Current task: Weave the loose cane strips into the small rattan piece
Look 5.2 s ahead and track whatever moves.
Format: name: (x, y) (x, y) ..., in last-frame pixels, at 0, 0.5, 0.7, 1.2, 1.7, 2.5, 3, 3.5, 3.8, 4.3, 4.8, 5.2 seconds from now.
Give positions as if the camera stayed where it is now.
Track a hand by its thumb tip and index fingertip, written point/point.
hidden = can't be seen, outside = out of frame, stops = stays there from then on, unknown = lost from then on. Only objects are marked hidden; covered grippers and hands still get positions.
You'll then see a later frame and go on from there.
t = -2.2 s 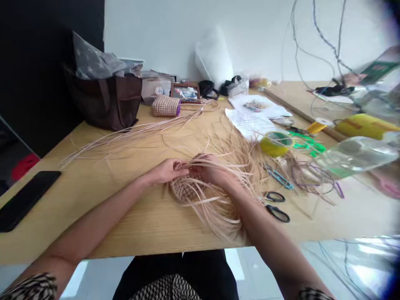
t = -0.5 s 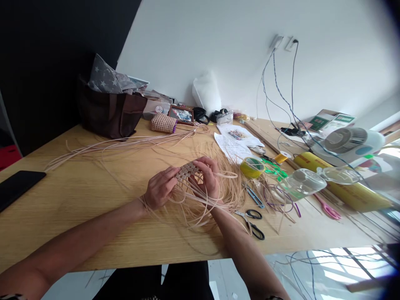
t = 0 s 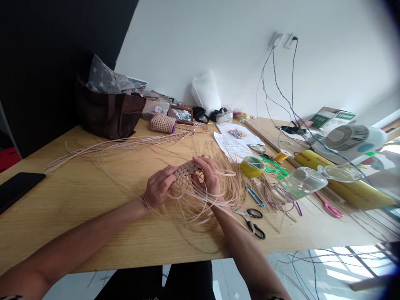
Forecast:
small woven rattan basket with loose cane strips: (186, 173) (182, 180) (174, 185) (172, 189) (171, 192) (171, 191) stops
left hand: (177, 185)/(178, 179) (180, 181)/(181, 177) (179, 176)/(179, 172) stops
right hand: (194, 172)/(192, 158) (180, 179)/(179, 159) (178, 177)/(179, 159) (182, 178)/(181, 183) (177, 177)/(174, 176) (181, 178)/(179, 180) (182, 178)/(180, 178) (182, 177)/(180, 176) (183, 177)/(182, 175) (182, 178)/(181, 178) (180, 180)/(179, 183) (183, 178)/(180, 177)

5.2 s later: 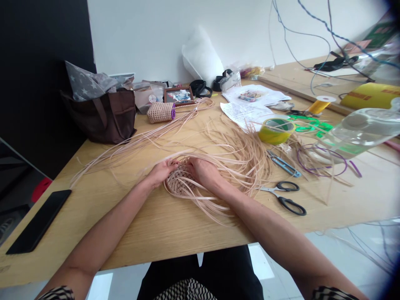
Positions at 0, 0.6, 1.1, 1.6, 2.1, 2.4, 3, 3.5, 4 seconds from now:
left hand: (183, 167)/(182, 165) (183, 167)/(182, 165) (182, 167)/(181, 164) (182, 165)/(183, 162) (178, 156)/(182, 160) (178, 156)/(182, 161) (178, 157)/(181, 161) (182, 163)/(179, 163) (184, 166)/(183, 165)
right hand: (190, 165)/(188, 165) (190, 171)/(189, 175) (187, 167)/(190, 172) (191, 165)/(189, 163) (194, 163)/(193, 165) (193, 164)/(192, 165) (193, 162)/(192, 162) (197, 161)/(195, 164) (188, 164)/(185, 164)

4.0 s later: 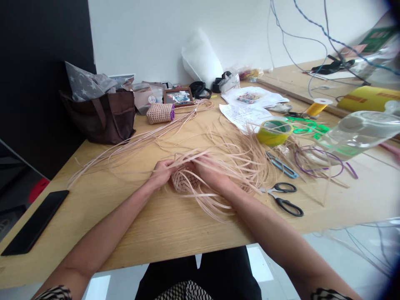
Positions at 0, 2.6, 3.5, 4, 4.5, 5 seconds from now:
blue utility knife: (282, 166) (282, 166) (280, 167) (323, 177) (244, 172) (190, 169)
right hand: (186, 165)/(184, 165) (299, 200)/(291, 197) (291, 175)/(286, 173) (327, 189)/(316, 180) (195, 175)/(195, 172) (192, 172)/(186, 163)

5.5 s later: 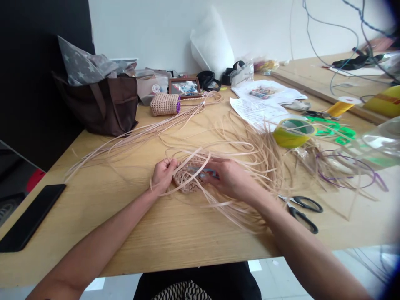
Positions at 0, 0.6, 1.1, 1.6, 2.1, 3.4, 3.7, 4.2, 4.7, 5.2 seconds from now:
blue utility knife: (204, 172) (236, 171) (198, 174) (193, 169) (192, 170) (192, 170) (192, 170) (192, 172) (192, 172) (196, 172)
right hand: (205, 177)/(197, 170) (228, 174)/(218, 167) (199, 178)/(193, 169) (197, 175)/(192, 168) (200, 178)/(193, 167) (199, 179)/(192, 166) (199, 179)/(192, 166) (196, 181)/(191, 168) (197, 178)/(192, 167) (194, 175)/(193, 167)

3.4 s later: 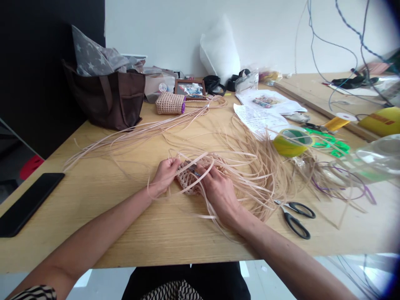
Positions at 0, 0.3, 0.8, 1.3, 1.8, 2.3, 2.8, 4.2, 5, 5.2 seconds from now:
small woven rattan basket with loose cane strips: (196, 174) (197, 174) (196, 174) (196, 173) (196, 173) (196, 172) (197, 171) (200, 180) (198, 185) (197, 187)
blue utility knife: (194, 169) (194, 169) (194, 171) (194, 171) (198, 172) (196, 171) (301, 170) (289, 189) stops
left hand: (185, 159)/(184, 166) (185, 159)/(184, 166) (183, 158)/(183, 166) (184, 159)/(183, 166) (185, 159)/(183, 165) (184, 158)/(183, 165) (186, 165)/(186, 163) (194, 178)/(196, 175) (195, 187)/(200, 181) (195, 184)/(198, 177)
right hand: (200, 179)/(194, 166) (200, 179)/(194, 165) (197, 181)/(193, 167) (198, 178)/(194, 167) (196, 174)/(195, 166) (197, 176)/(194, 166) (291, 175)/(290, 166) (204, 176)/(201, 172) (206, 180)/(201, 178) (203, 177)/(200, 177)

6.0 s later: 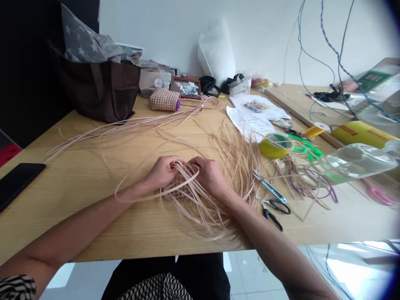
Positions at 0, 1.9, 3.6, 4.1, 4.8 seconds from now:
small woven rattan basket with loose cane strips: (182, 182) (180, 183) (179, 175) stops
left hand: (185, 169)/(188, 167) (187, 164)/(182, 168) (178, 155)/(182, 160) stops
right hand: (190, 166)/(186, 166) (184, 169)/(187, 173) (177, 176)/(182, 191) (180, 162)/(177, 159) (180, 161)/(178, 159)

